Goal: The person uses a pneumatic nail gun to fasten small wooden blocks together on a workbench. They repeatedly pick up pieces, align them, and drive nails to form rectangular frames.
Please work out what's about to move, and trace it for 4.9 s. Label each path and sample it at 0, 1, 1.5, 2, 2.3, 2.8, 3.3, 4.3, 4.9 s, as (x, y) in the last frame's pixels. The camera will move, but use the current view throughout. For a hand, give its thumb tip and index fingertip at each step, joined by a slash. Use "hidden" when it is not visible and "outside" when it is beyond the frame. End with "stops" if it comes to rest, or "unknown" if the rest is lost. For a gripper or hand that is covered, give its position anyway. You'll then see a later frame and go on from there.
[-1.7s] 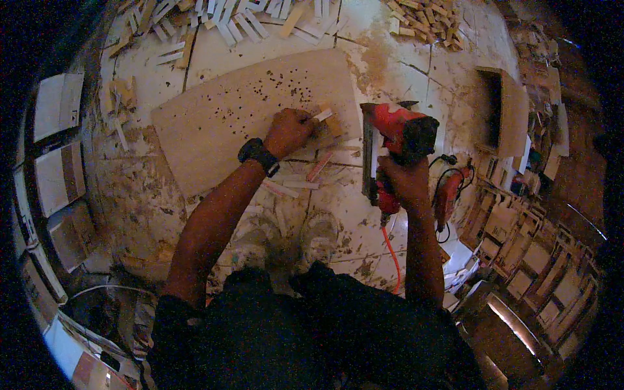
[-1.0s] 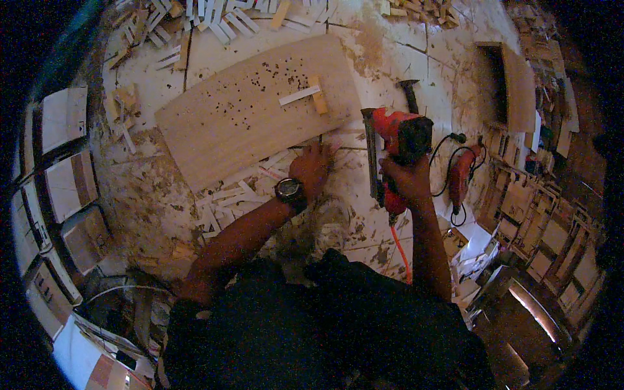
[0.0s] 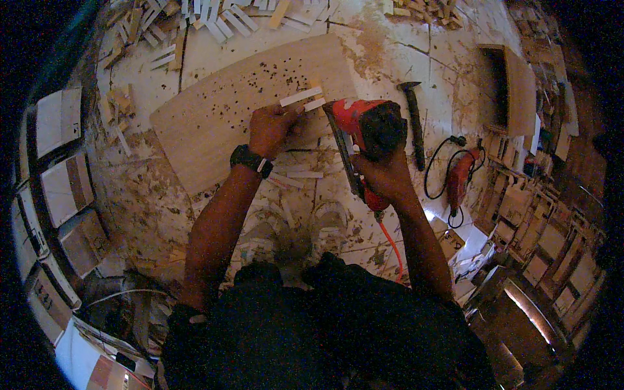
red pneumatic nail gun: (367, 136) (356, 130) (396, 140) (400, 157) (404, 157) (405, 153) (407, 154) (414, 159) (406, 146)
left hand: (300, 110)/(296, 120) (301, 106)/(297, 117) (300, 108)/(290, 117) (238, 10)/(247, 13) (231, 190)/(221, 175) (211, 234)/(204, 218) (217, 218)/(207, 217) (188, 233)/(179, 224) (201, 254)/(183, 252)
right hand: (356, 161)/(360, 141) (345, 153)/(348, 137) (377, 163)/(385, 150) (387, 170)/(395, 158) (388, 172)/(399, 151) (393, 164)/(399, 155) (392, 170)/(396, 159) (403, 171)/(409, 159) (399, 169)/(405, 157)

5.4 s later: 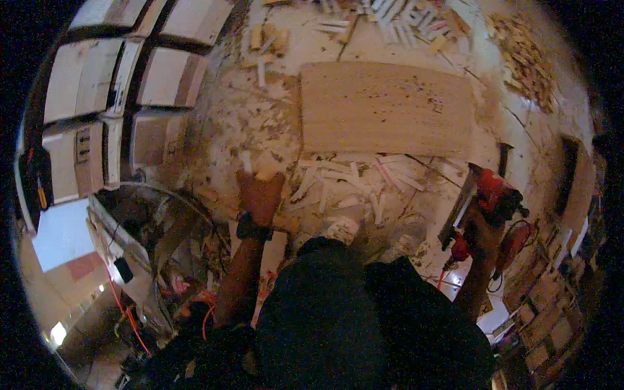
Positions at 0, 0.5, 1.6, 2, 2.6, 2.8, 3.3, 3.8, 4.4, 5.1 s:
red pneumatic nail gun: (487, 203) (483, 211) (483, 211) (483, 210) (483, 211) (482, 212) (474, 207) (470, 201) (448, 176) (442, 172)
small wooden block: hidden (412, 115) (414, 133) (415, 128) (426, 137) stops
thin white strip: (247, 163) (398, 86) (378, 114) (378, 114) (378, 114) (378, 114) (376, 114) (411, 140) stops
left hand: (285, 176)/(262, 167) (408, 103)/(393, 95) (405, 144)/(397, 135) (406, 142)/(394, 128) (408, 168)/(410, 165) (382, 135)/(381, 123) (367, 123)/(362, 115) (400, 142)/(397, 144) (404, 139)/(402, 142) (406, 140)/(404, 141)
right hand: (476, 210)/(484, 203) (465, 219)/(474, 214) (466, 219)/(476, 210) (465, 219)/(475, 211) (468, 218)/(477, 210) (465, 220)/(474, 213) (457, 219)/(467, 206) (453, 217)/(463, 203) (434, 193)/(439, 181) (429, 188)/(434, 177)

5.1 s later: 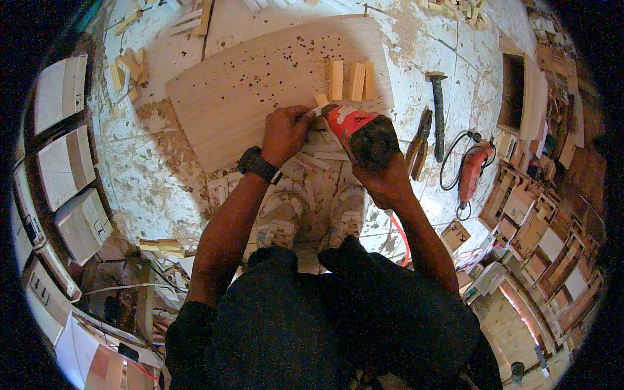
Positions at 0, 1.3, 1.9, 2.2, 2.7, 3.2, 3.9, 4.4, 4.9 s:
red pneumatic nail gun: (363, 138) (419, 155) (426, 155) (431, 159) (416, 159) (407, 151) (382, 138) (373, 134) (369, 134)
thin white strip: (313, 114) (313, 101) (308, 100) stops
thin white strip: hidden hidden hidden hidden (317, 140) (315, 123) (315, 112) stops
left hand: (312, 113)/(311, 113) (304, 104)/(294, 102) (296, 70)/(293, 63) (282, 143)/(286, 131) (298, 150)/(294, 143) (308, 132)/(308, 127) (304, 117)/(289, 113) (302, 118)/(294, 112) (304, 115)/(295, 112)
right hand: (352, 164)/(356, 146) (401, 170)/(409, 154) (409, 172)/(417, 157) (416, 176)/(423, 163) (402, 178)/(409, 165) (393, 175)/(400, 158) (371, 170)/(378, 143) (363, 161)/(369, 142) (358, 159)/(360, 140)

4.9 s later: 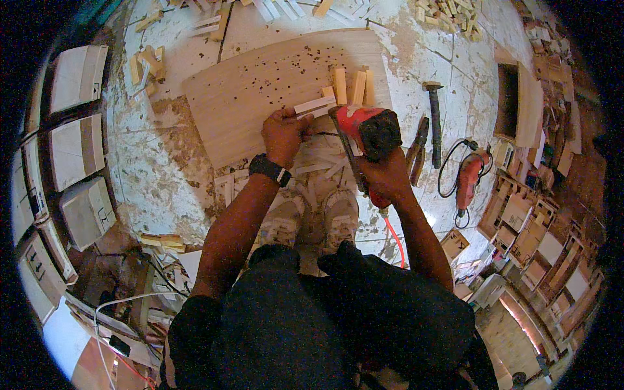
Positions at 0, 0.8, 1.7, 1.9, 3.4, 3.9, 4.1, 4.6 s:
red pneumatic nail gun: (369, 136) (361, 133) (423, 166) (429, 170) (436, 179) stops
left hand: (309, 119)/(300, 117) (305, 116)/(296, 106) (319, 86)/(319, 77) (388, 76)/(392, 71) (453, 384)/(485, 364) outside/(483, 367) outside/(484, 364) outside/(484, 365)
right hand: (358, 159)/(361, 143) (351, 161)/(355, 145) (412, 182)/(419, 168) (416, 184)/(423, 170) (420, 192)/(429, 183) stops

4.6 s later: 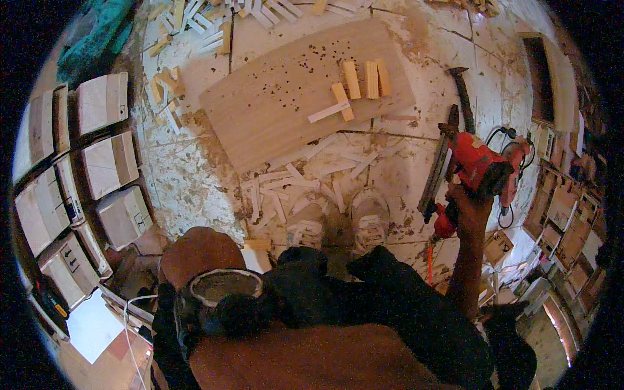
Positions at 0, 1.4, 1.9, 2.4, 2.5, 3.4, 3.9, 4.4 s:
red pneumatic nail gun: (472, 170) (461, 175) (434, 150) (415, 138) (412, 137) (389, 128) (378, 123) (375, 122)
left hand: outside (364, 173)/(359, 163) (325, 102)/(321, 101) (332, 107)/(323, 107) (332, 108)/(323, 108) (331, 110)/(326, 112) stops
right hand: (450, 186)/(462, 174) (445, 189)/(454, 177) (420, 174)/(428, 154) (399, 162)/(409, 140) (398, 162)/(408, 140) (378, 153)/(383, 135) (367, 149)/(371, 131) (362, 154)/(367, 139)

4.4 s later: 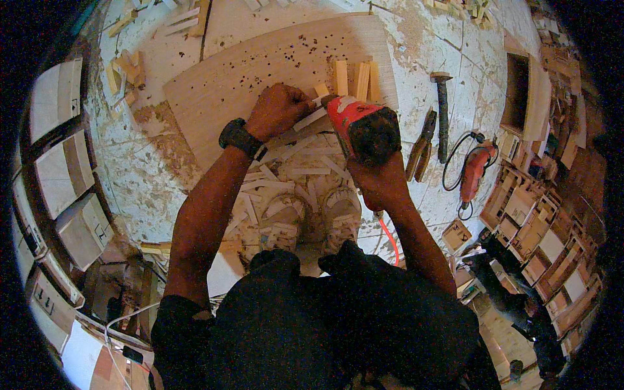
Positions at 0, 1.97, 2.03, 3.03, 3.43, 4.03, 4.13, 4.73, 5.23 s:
red pneumatic nail gun: (363, 129) (406, 149) (404, 147) (413, 143) (479, 151) (500, 194) (499, 193) (485, 179) (485, 181)
thin white strip: (315, 102) (308, 98) (316, 100) (277, 94) (320, 137) (320, 137) (320, 137) hidden hidden
left hand: (312, 107)/(304, 110) (284, 96)/(284, 79) (287, 100)/(288, 84) (248, 93)/(254, 78) (363, 164)/(370, 131) (415, 224)/(464, 196) (413, 219)/(456, 196) (396, 226)/(415, 183) (399, 222)/(413, 180)
right hand: (347, 161)/(352, 145) (409, 151)/(403, 143) (409, 149)/(402, 142) (412, 144)/(407, 133) (480, 148)/(475, 136) (517, 185)/(511, 170) (518, 185)/(511, 168) (502, 182)/(497, 174) (500, 186)/(500, 178)

